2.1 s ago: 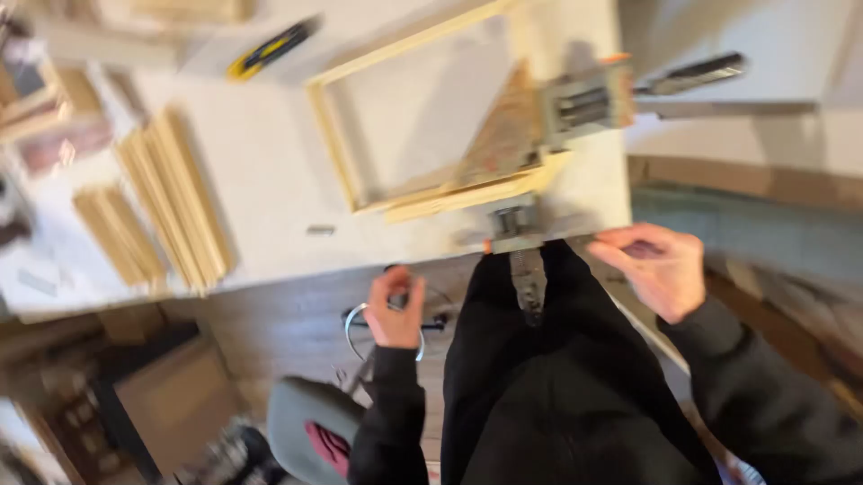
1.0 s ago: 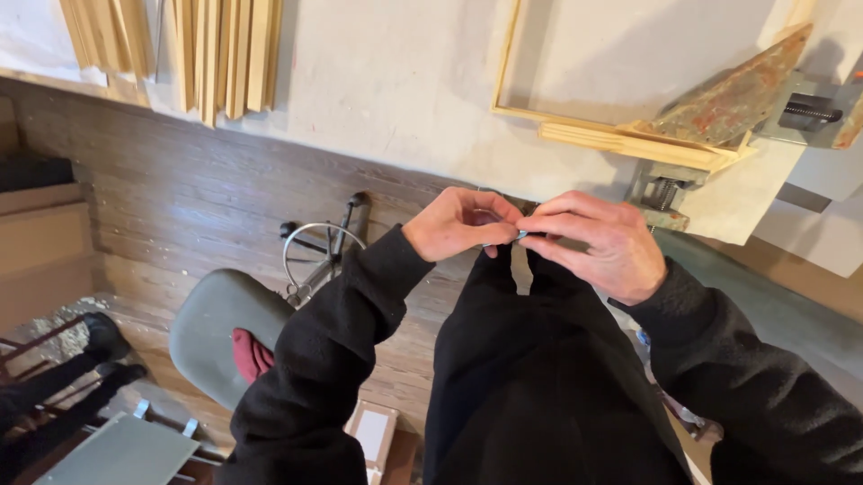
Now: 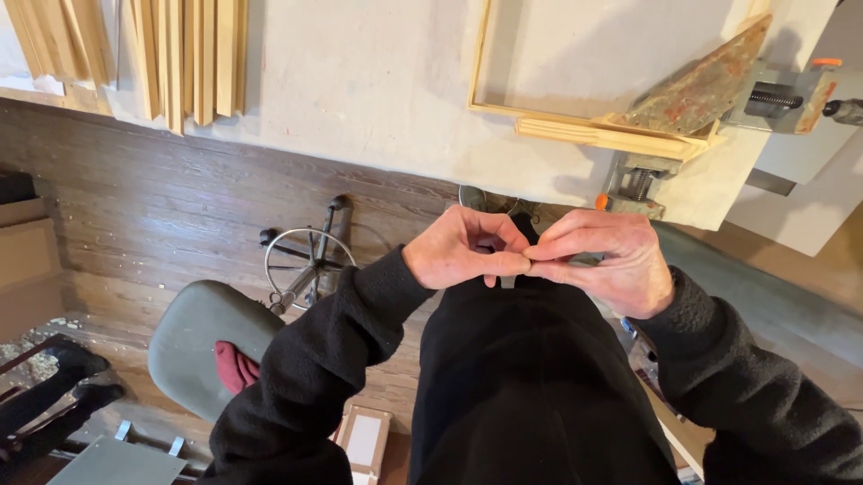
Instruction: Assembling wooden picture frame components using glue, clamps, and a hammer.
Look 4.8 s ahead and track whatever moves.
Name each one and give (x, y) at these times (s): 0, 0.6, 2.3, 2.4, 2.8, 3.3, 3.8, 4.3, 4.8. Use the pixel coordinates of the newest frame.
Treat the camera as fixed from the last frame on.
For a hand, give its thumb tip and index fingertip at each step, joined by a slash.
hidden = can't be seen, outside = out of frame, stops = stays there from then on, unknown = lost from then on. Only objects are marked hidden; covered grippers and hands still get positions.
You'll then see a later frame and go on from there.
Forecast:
wooden-handled hammer: hidden hidden hidden hidden outside (825, 197) (815, 196) stops
small strip of metal nails: (531, 259) (599, 256) (483, 102) stops
left hand: (520, 264)/(524, 259) (547, 271)/(557, 267) (746, 145)/(758, 137) (746, 145)/(760, 134) (753, 145)/(763, 139) (745, 129)/(749, 128) (738, 129)/(744, 122) (741, 131)/(747, 124) (748, 131)/(754, 119)
right hand: (540, 272)/(536, 251) (591, 260)/(600, 248) unknown

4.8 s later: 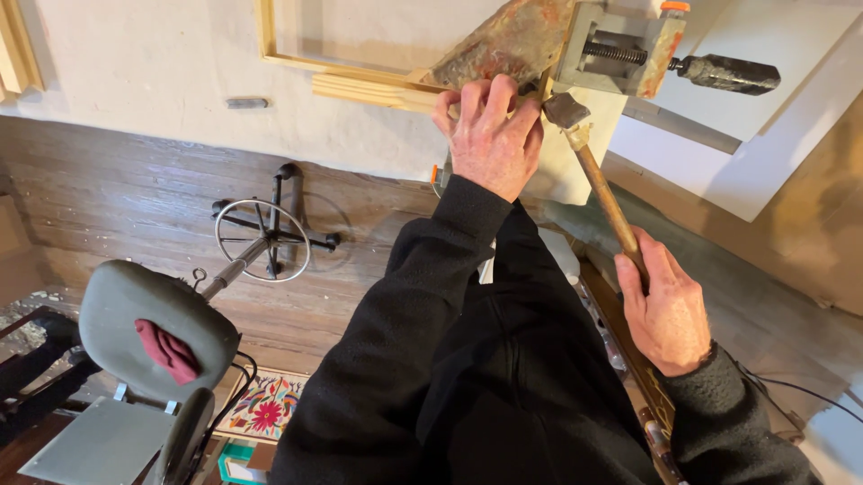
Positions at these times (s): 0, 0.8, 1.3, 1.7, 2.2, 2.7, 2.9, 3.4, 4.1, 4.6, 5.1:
wooden-handled hammer: (603, 186) (601, 185) (619, 190) (648, 198) (588, 177) (616, 170) (581, 172) (617, 182) (702, 118) hidden hidden
black clamp screw handle: (731, 74) (731, 74) (731, 74) (731, 74) (731, 74) (731, 74) (731, 74) (731, 74) (731, 74) (731, 74) (722, 105)
left hand: (534, 123)/(531, 111) (534, 122)/(532, 113) (520, 115)/(522, 107) (538, 117)/(530, 23) (534, 122)/(525, 28) (524, 119)/(518, 24) (525, 118)/(518, 26) (531, 115)/(522, 23) (531, 127)/(524, 30) (501, 238)/(465, 209) (508, 233)/(487, 247)
right hand: (622, 257)/(629, 226) (621, 257)/(629, 226) (633, 262)/(645, 231) (636, 272)/(647, 240) (607, 251)/(615, 233) (611, 256)/(619, 235) (603, 245)/(612, 227) (608, 255)/(615, 235) (698, 209)/(706, 198) outside (687, 143)/(734, 145)

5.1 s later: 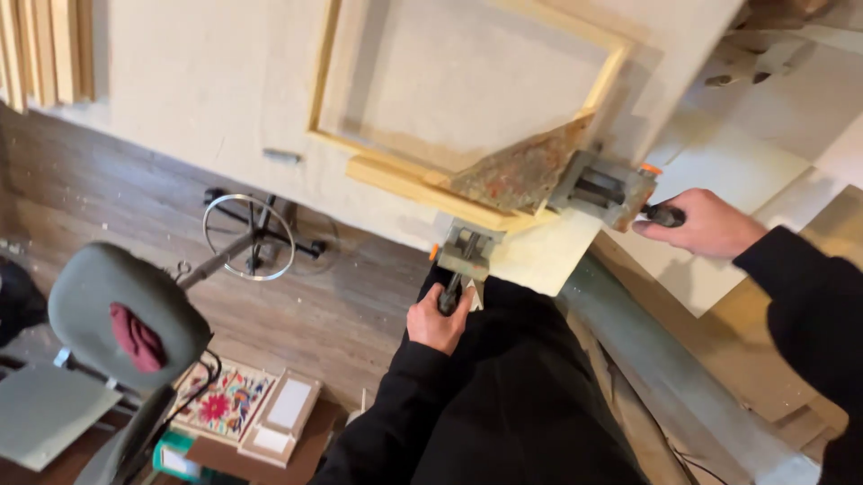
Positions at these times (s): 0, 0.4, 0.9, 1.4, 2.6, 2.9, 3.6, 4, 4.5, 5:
rectangular wooden picture frame: (461, 88) (461, 88) (461, 88) (461, 88) (461, 88) (461, 88) (461, 88) (461, 88) (440, 113) (425, 146)
paint-stained triangular plate: (526, 168) (526, 168) (526, 168) (526, 168) (526, 168) (526, 168) (526, 168) (516, 164) (432, 145) (432, 145)
black clamp screw handle: (666, 216) (669, 216) (712, 195) (705, 197) (686, 209) (687, 205) (674, 208) (680, 253) stops
black clamp screw handle: (449, 298) (442, 308) (452, 296) (451, 304) (434, 310) (428, 312) (438, 337) (446, 362) stops
left hand: (470, 290)/(450, 299) (466, 311)/(456, 323) (450, 309)/(457, 306) (463, 311)/(445, 297) (489, 211)/(471, 159) (444, 318)/(423, 303) (501, 229)/(453, 162) (499, 201)/(481, 124) (438, 188)/(419, 160) (410, 202)/(407, 166)
right hand: (638, 237)/(679, 246) (650, 220)/(674, 195) (714, 206)/(702, 198) (733, 188)/(708, 217) (698, 214)/(727, 183) (703, 197)/(688, 227) (698, 199)/(701, 178) (677, 196)/(682, 175) (576, 69)/(592, 23) (606, 36)/(596, 24)

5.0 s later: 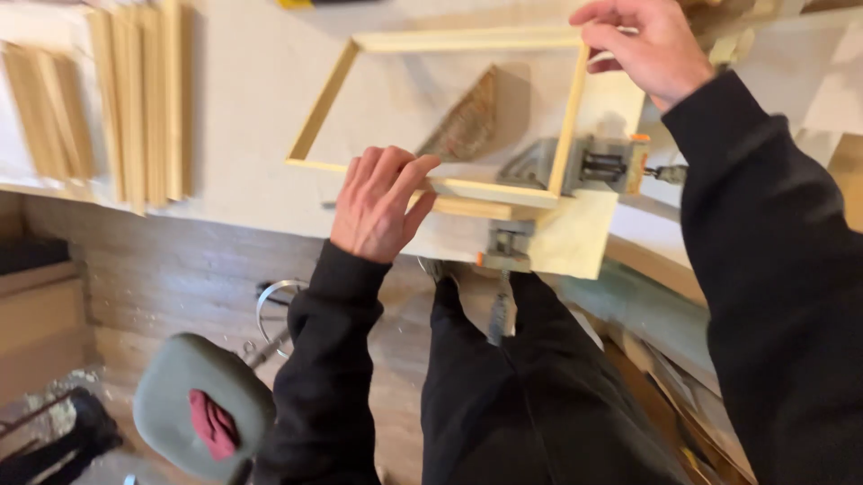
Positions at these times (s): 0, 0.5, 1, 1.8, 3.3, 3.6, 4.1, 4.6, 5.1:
rectangular wooden picture frame: (452, 115) (83, 474) outside outside outside outside outside outside (168, 422)
left hand: (442, 197)/(435, 165) (320, 236)/(300, 188) (297, 287)/(255, 246) (295, 312)/(248, 289) (314, 348)/(289, 333) (328, 358)/(307, 348) (317, 345)/(297, 326) (318, 338)/(294, 316) (272, 327)/(238, 315)
right hand: (586, 33)/(576, 26) (457, 202)/(452, 107) (356, 244)/(347, 205) (420, 326)/(432, 235) (384, 422)/(294, 215) (409, 383)/(309, 203) (514, 289)/(467, 312) (448, 382)/(424, 324) (509, 271)/(520, 224)

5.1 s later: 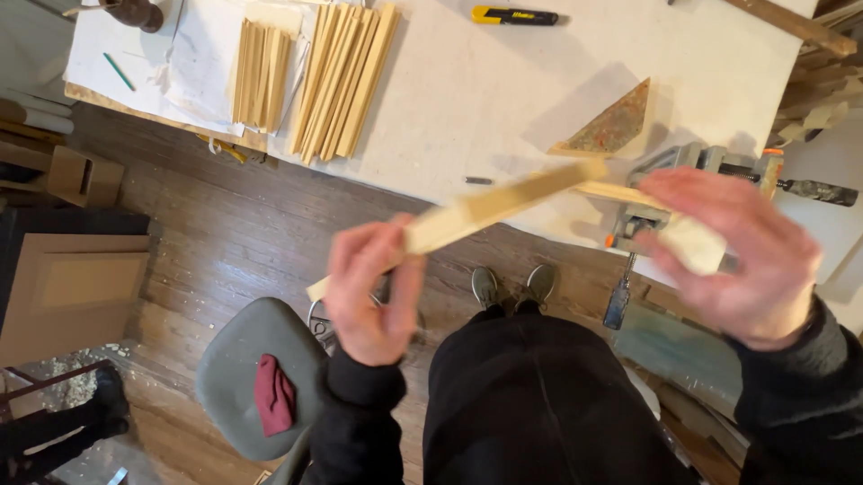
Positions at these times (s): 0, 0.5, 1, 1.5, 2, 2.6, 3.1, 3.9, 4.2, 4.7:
rectangular wooden picture frame: (458, 222) (455, 183) (472, 182) (471, 178) (492, 95) outside outside outside outside outside
left hand: (415, 254)/(406, 225) (313, 193)/(306, 152) (331, 190)/(329, 155) (332, 190)/(330, 156) (389, 109)/(368, 58) outside outside outside outside outside
right hand: (638, 238)/(659, 195) (647, 287)/(587, 267) (626, 302)/(596, 260) (642, 300)/(603, 251) (626, 222)/(605, 197) outside outside outside outside outside

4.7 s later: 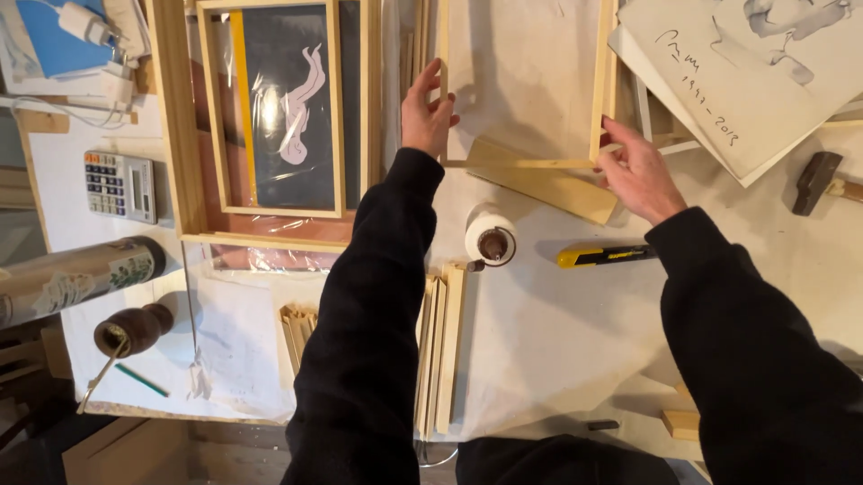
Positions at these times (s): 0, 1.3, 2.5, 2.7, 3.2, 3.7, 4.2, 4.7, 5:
rectangular wooden picture frame: (523, 67) (500, 83) (565, 221) hidden hidden hidden hidden hidden hidden
flat wooden block: (542, 181) (612, 203) (641, 195) stops
long wooden molding strip: (450, 345) (450, 345) (450, 345) (450, 345) (450, 345) (450, 345) (444, 290) (474, 365) (526, 426)
left hand: (446, 103)/(438, 59) (425, 121)/(416, 88) (466, 452)/(471, 381) outside/(504, 452) outside outside/(441, 462) (454, 357)/(430, 338) (463, 443)/(463, 421) outside/(504, 476)
right hand: (601, 157)/(605, 120) (666, 226)/(665, 187) outside/(549, 478) outside outside outside (518, 484)/(522, 484) (509, 431)/(501, 387) (530, 440)/(515, 403)

